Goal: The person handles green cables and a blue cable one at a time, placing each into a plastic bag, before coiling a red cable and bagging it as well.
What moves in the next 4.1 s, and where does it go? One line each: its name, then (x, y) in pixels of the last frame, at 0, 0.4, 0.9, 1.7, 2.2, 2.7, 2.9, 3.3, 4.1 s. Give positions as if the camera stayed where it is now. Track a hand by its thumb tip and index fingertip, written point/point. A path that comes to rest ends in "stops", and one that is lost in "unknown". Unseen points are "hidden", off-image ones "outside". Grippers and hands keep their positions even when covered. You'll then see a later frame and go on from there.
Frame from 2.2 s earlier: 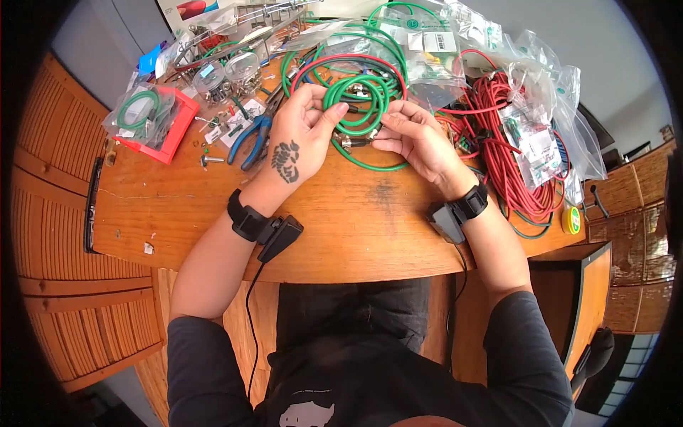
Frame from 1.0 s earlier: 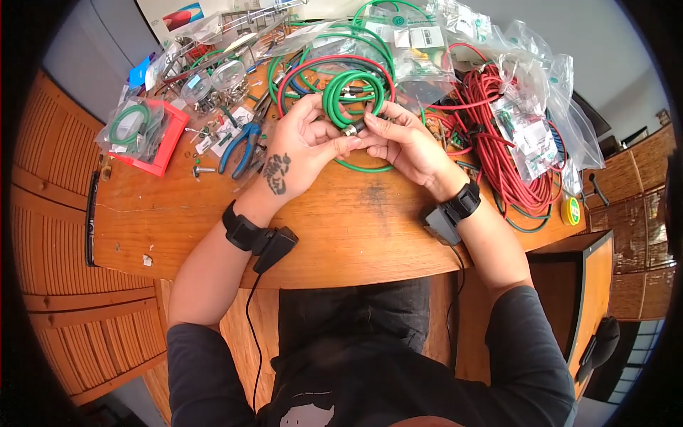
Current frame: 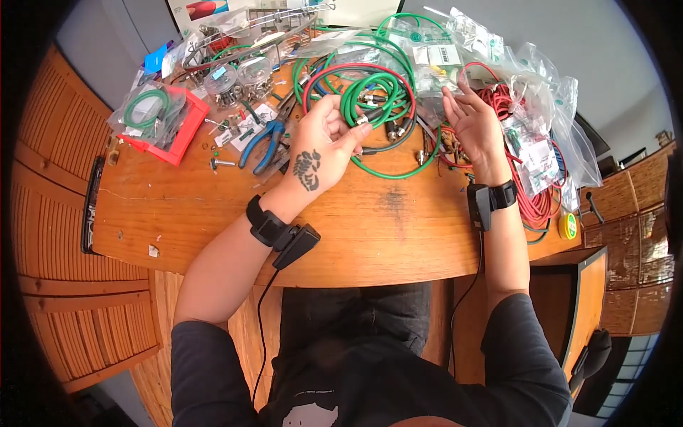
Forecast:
green cable with metal connectors: (369, 101) (361, 90) (343, 84) (380, 147) (364, 119) (380, 126) (381, 126) (388, 126) (403, 127)
clear plastic bag with barcode label: (438, 68) (446, 67) (390, 113) (378, 99) (374, 93) (386, 109) (380, 113) (385, 111) (401, 110)
left hand: (368, 127)/(359, 112) (362, 116)/(351, 103) (339, 100)/(340, 93) (365, 142)/(362, 128) (354, 119)/(352, 103) (367, 131)/(365, 103) (369, 129)/(362, 102) (365, 124)/(362, 112) (369, 136)/(372, 122)
right hand: (463, 96)/(458, 84) (460, 89)/(468, 70) (416, 118)/(421, 98) (417, 111)/(417, 105) (398, 125)/(400, 117) (406, 115)/(418, 70) (395, 121)/(410, 76) (393, 123)/(388, 99) (389, 128)/(391, 107)

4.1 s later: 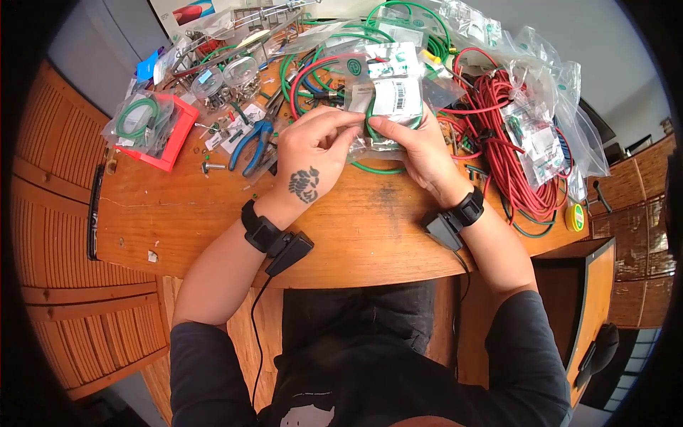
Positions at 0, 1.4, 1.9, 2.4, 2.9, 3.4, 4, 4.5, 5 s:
green cable with metal connectors: (391, 120) (387, 120) (378, 125) (371, 122) (378, 143) (376, 159) (98, 170) (149, 194) (164, 181)
clear plastic bag with barcode label: (385, 101) (382, 104) (371, 106) (368, 110) (368, 135) (365, 142) (91, 170) (145, 194) (160, 181)
left hand: (355, 131)/(357, 117) (353, 115)/(347, 103) (358, 125)/(338, 114) (347, 114)/(345, 107) (336, 107)/(340, 125) (346, 126)/(342, 120) (78, 169)/(80, 157) (131, 186)/(133, 192) (142, 175)/(141, 174)
right hand: (376, 122)/(378, 99) (386, 112)/(386, 92) (371, 136)/(378, 94) (386, 115)/(385, 88) (387, 113)/(380, 95) (375, 130)/(365, 106) (381, 131)/(370, 100) (401, 113)/(388, 92) (412, 103)/(400, 89)

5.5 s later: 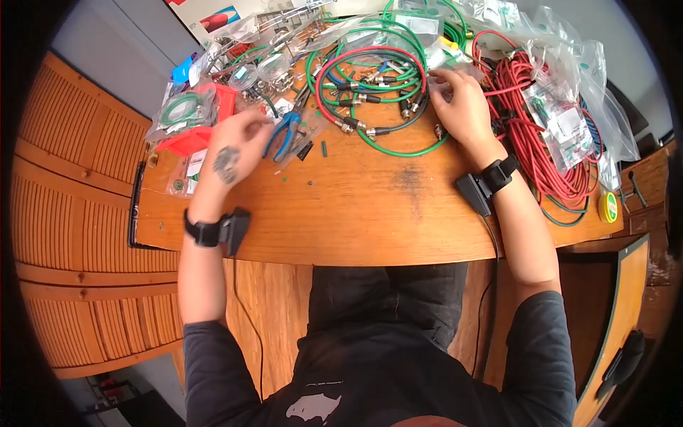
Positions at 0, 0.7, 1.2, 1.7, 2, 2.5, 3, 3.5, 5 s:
green cable with metal connectors: (366, 58) (366, 58) (365, 57) (368, 52) (388, 60) (378, 86) (396, 68) (383, 74) (374, 73)
short red cable with metal connectors: (370, 88) (368, 85) (371, 92) (370, 92) (373, 87) (370, 109) stops
left hand: (268, 128)/(263, 124) (318, 94)/(314, 80) (315, 82)/(306, 68) (311, 74)/(306, 61) (316, 70)/(314, 58) (290, 63)/(292, 45) (318, 71)/(322, 79) (318, 73)/(327, 81) (313, 74)/(309, 71)
right hand: (435, 90)/(434, 75) (434, 97)/(432, 79) (428, 99)/(422, 75) (427, 100)/(421, 78) (429, 78)/(461, 56) (467, 57)/(463, 42) (466, 63)/(447, 78) (418, 101)/(398, 74) (408, 88)/(392, 90)

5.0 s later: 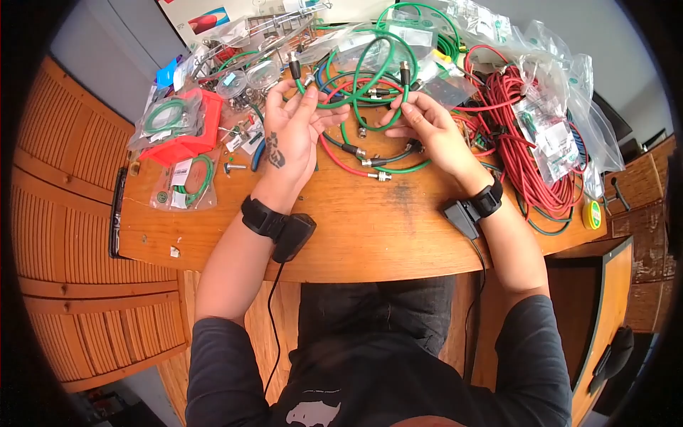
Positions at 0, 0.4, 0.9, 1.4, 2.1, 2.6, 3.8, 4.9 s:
green cable with metal connectors: (368, 85) (373, 116) (382, 154) (379, 147) (375, 144) (374, 142) (372, 138) (384, 124)
left hand: (310, 86)/(304, 82) (336, 100)/(345, 85) (362, 141)/(385, 132) (354, 131)/(378, 117) (356, 124)/(371, 111) (348, 131)/(352, 112) (355, 118)/(349, 110) (361, 145)/(368, 131)
right hand: (405, 104)/(389, 105) (432, 86)/(418, 77) (393, 120)/(386, 114) (403, 119)/(389, 114) (403, 131)/(407, 117) (403, 128)/(410, 122) (386, 151)/(382, 139) (404, 119)/(409, 112)

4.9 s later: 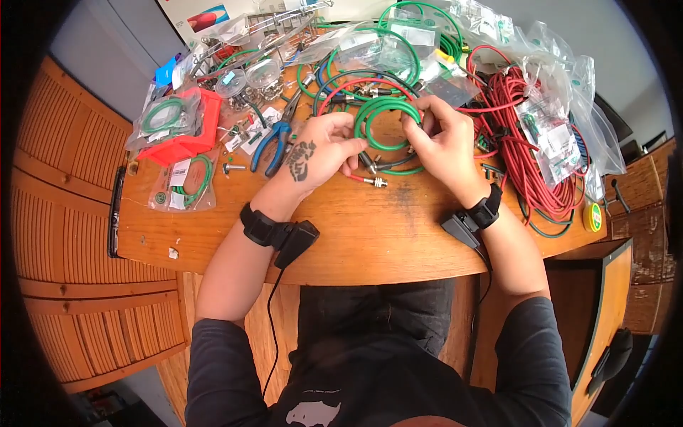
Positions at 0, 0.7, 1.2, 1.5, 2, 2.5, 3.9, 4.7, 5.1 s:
green cable with metal connectors: (386, 125) (384, 115) (389, 116) (378, 111) (374, 110) (384, 110) (389, 108) (372, 97) (373, 98)
left hand: (363, 146)/(371, 132) (376, 140)/(378, 120) (385, 140)/(383, 119) (365, 117)/(369, 119) (364, 117)/(366, 121) (368, 116)/(372, 115) (380, 127)/(377, 110) (360, 109)/(361, 109) (361, 110)/(362, 108)
right hand: (407, 120)/(412, 113) (402, 108)/(396, 117) (396, 112)/(395, 119) (397, 111)/(392, 123) (405, 107)/(410, 97) (400, 119)/(395, 107) (397, 117)/(383, 120) (445, 97)/(454, 91) (449, 84)/(454, 80)

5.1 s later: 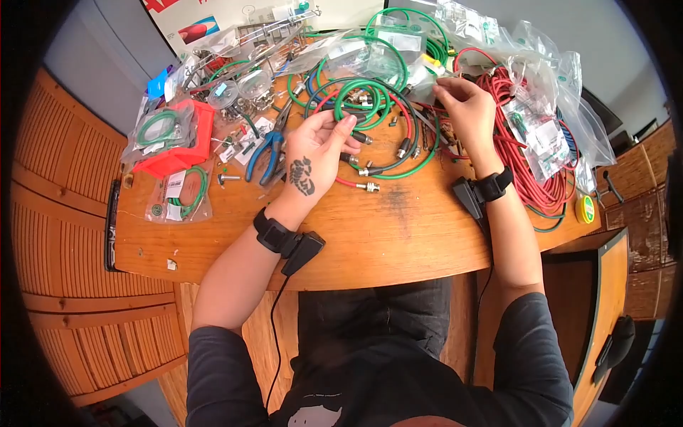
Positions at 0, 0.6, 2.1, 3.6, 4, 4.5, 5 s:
green cable with metal connectors: (363, 105) (360, 106) (318, 87) (357, 129) stops
clear plastic bag with barcode label: (429, 81) (427, 82) (387, 120) (404, 102) (397, 107) stops
left hand: (352, 117)/(352, 116) (350, 116)/(351, 119) (310, 96)/(317, 100) (352, 129)/(346, 141) (347, 125)/(340, 139) (349, 125)/(341, 137) (351, 129)/(341, 142)
right hand: (435, 88)/(441, 83) (438, 94)/(443, 79) (405, 115)/(411, 70) (420, 95)/(418, 74) (414, 102)/(414, 78) (407, 112)/(408, 81) (406, 112)/(403, 93)

